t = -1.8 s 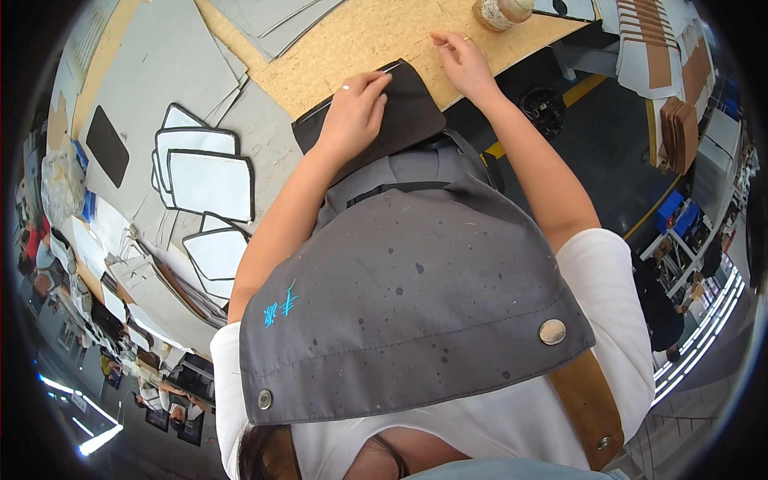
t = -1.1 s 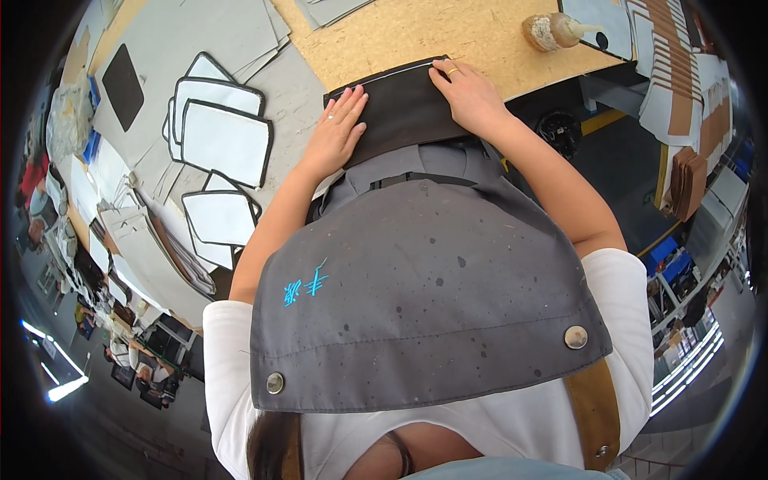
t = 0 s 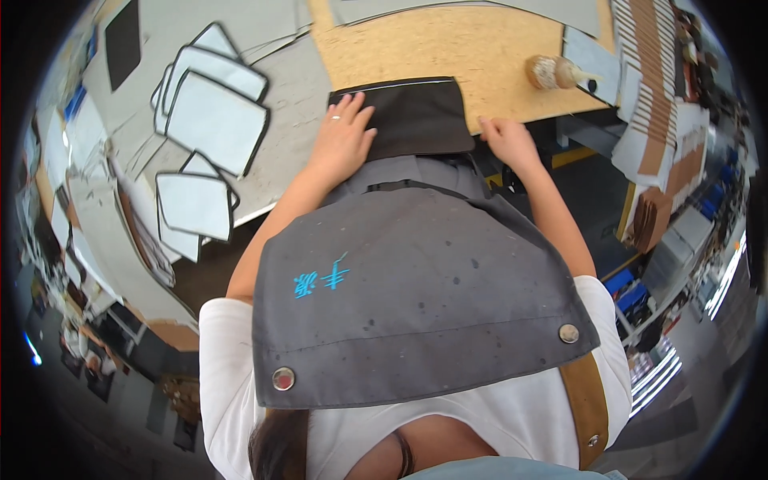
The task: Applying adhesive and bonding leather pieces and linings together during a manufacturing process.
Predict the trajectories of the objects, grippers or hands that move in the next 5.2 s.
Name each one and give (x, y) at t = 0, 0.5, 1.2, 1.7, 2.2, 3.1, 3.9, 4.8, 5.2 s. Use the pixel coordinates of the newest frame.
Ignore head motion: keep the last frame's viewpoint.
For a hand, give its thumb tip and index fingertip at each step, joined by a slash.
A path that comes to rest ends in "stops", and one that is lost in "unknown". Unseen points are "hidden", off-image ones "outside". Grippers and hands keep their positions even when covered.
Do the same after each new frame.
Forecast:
dark brown leather panel: (402, 118) (394, 120) (400, 117) (399, 117) (401, 119) (398, 111) (380, 105) (376, 110) (401, 93)
left hand: (371, 132)/(370, 109) (331, 128)/(329, 110) (328, 120)/(334, 98) (323, 115)/(329, 101) (310, 124)/(331, 99) (398, 136)/(401, 121) (385, 155)/(406, 144) (408, 144)/(420, 139) (372, 114)/(384, 101)
right hand: (480, 119)/(487, 135) (447, 109)/(451, 104) (375, 120)/(359, 97) (361, 114)/(343, 94) (361, 114)/(342, 95) (461, 124)/(460, 144) (437, 74)/(430, 74) (458, 53)/(452, 46) (468, 91)/(451, 81)

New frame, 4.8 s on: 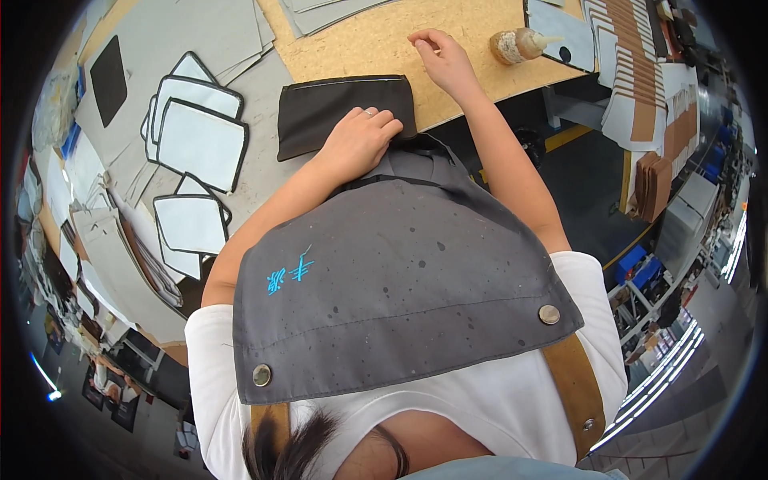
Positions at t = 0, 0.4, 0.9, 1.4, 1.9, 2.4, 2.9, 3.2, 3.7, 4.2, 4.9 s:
dark brown leather panel: (346, 112) (358, 89) (399, 103) (427, 151) (452, 252) (447, 279) (464, 267) (466, 268) (472, 279) (471, 292) (432, 254)
left hand: (382, 140)/(392, 133) (332, 113)/(340, 99) (333, 69)/(340, 49) (379, 101)/(389, 82) (444, 211)/(473, 202) (457, 237)/(464, 236) (454, 245)/(471, 257) (455, 250)/(473, 261) (459, 262)/(478, 271) (458, 275)/(476, 289) (429, 239)/(447, 256)
right hand: (419, 44)/(413, 39) (426, 77)/(408, 70) (480, 96)/(482, 87) (496, 169)/(506, 160) (506, 256)/(509, 252) (498, 286)/(504, 281) (490, 272)/(491, 268) (480, 269)/(482, 263) (488, 290)/(492, 282) (482, 300)/(486, 291) (444, 270)/(450, 250)

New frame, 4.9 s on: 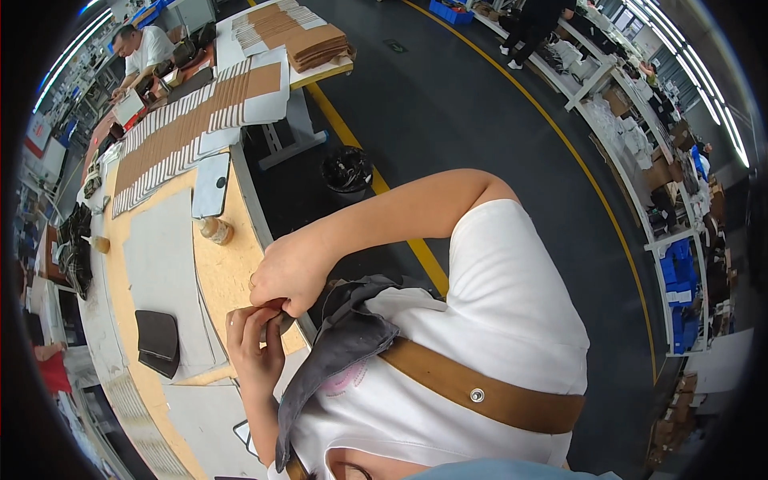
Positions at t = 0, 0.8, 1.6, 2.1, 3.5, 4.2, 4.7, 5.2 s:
dark brown leather panel: (280, 317) (254, 323) (238, 331) (233, 340) (234, 360) (290, 314) (381, 215) (530, 166)
left hand: (273, 318)/(272, 310) (233, 336)/(230, 334) (226, 341)/(215, 336) (220, 347)/(216, 345) (231, 347)/(224, 345) (255, 311)/(244, 312) (367, 206)/(363, 196) (522, 156)/(530, 148)
right hand: (291, 307)/(285, 301) (259, 288)/(244, 287) (227, 298)/(223, 298) (224, 304)/(216, 307) (231, 337)/(225, 331) (263, 312)/(260, 303) (378, 212)/(378, 206) (530, 163)/(534, 161)

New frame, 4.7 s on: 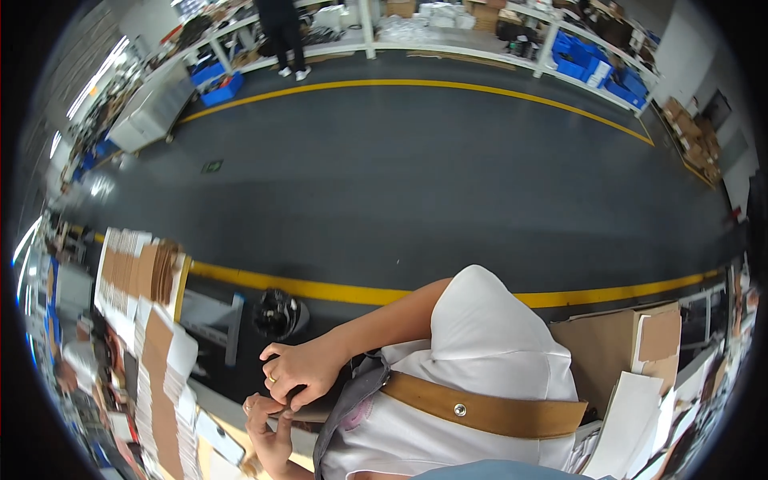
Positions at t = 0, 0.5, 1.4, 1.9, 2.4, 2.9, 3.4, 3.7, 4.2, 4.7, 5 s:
dark brown leather panel: (305, 406) (356, 217) (467, 72) (512, 45) (532, 26) (554, 14) (555, 10) (558, 11) (574, 14) (589, 36) (598, 52)
left hand: (292, 411)/(281, 409) (342, 215)/(339, 202) (470, 69)/(470, 67) (509, 40)/(508, 38) (530, 24)/(529, 23) (547, 10)/(546, 9) (548, 3)/(546, 1) (555, 2)/(551, 2) (574, 10)/(572, 9) (586, 35)/(586, 34) (596, 50)/(598, 50)
right hand: (300, 410)/(296, 404) (353, 213)/(355, 206) (474, 76)/(476, 71) (516, 42)/(515, 37) (589, 31)/(596, 30) (614, 28)/(620, 29) (601, 15)/(608, 15) (603, 15)/(611, 16) (576, 6)/(573, 6) (584, 31)/(583, 29) (589, 46)/(590, 45)

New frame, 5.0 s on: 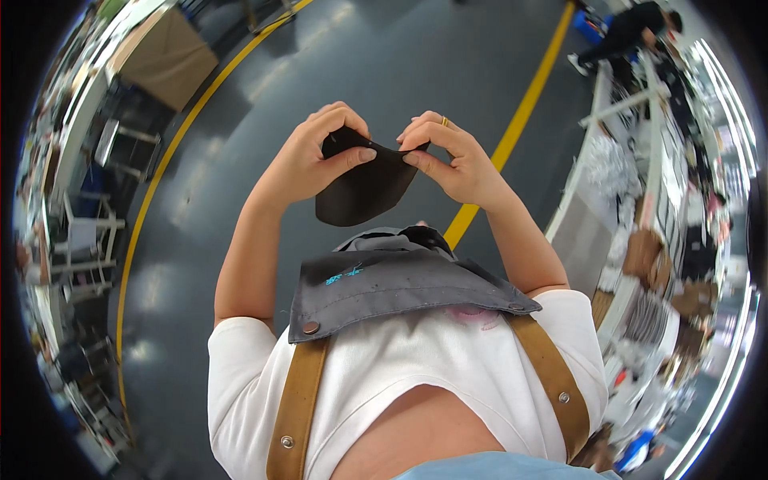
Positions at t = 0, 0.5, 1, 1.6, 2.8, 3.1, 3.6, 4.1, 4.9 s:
dark brown leather panel: (365, 181) (372, 79) (299, 38) (214, 13) outside outside outside stops
left hand: (370, 146)/(362, 136) (381, 60)/(372, 57) (293, 20)/(287, 25) outside/(213, 1) outside outside outside outside outside
right hand: (411, 159)/(408, 153) (396, 67)/(397, 61) (323, 18)/(319, 14) (230, 0)/outside outside outside outside outside outside

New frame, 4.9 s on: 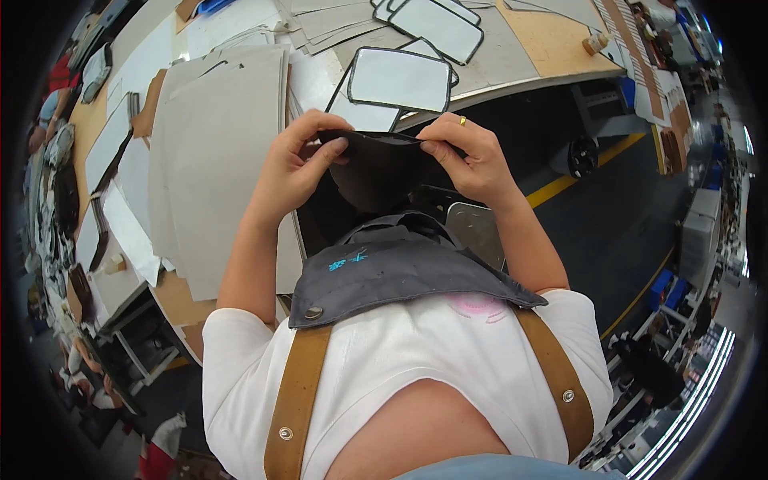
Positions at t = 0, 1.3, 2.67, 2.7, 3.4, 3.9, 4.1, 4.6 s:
dark brown leather panel: (378, 167) (409, 139) (408, 162) (408, 161) (383, 159) (385, 167) (373, 153) (371, 138)
left hand: (344, 144)/(351, 131) (378, 132)/(381, 126) (397, 142)/(398, 123) (399, 142)/(399, 123) (400, 136)/(397, 123) (399, 136)/(388, 117) (376, 139)/(366, 122) (369, 135)/(366, 120)
right hand: (426, 146)/(424, 141) (452, 123)/(449, 114) (424, 152)/(429, 129) (423, 151)/(430, 129) (416, 135)/(421, 129) (428, 137)/(433, 129) (423, 136)/(426, 127) (406, 136)/(411, 127)

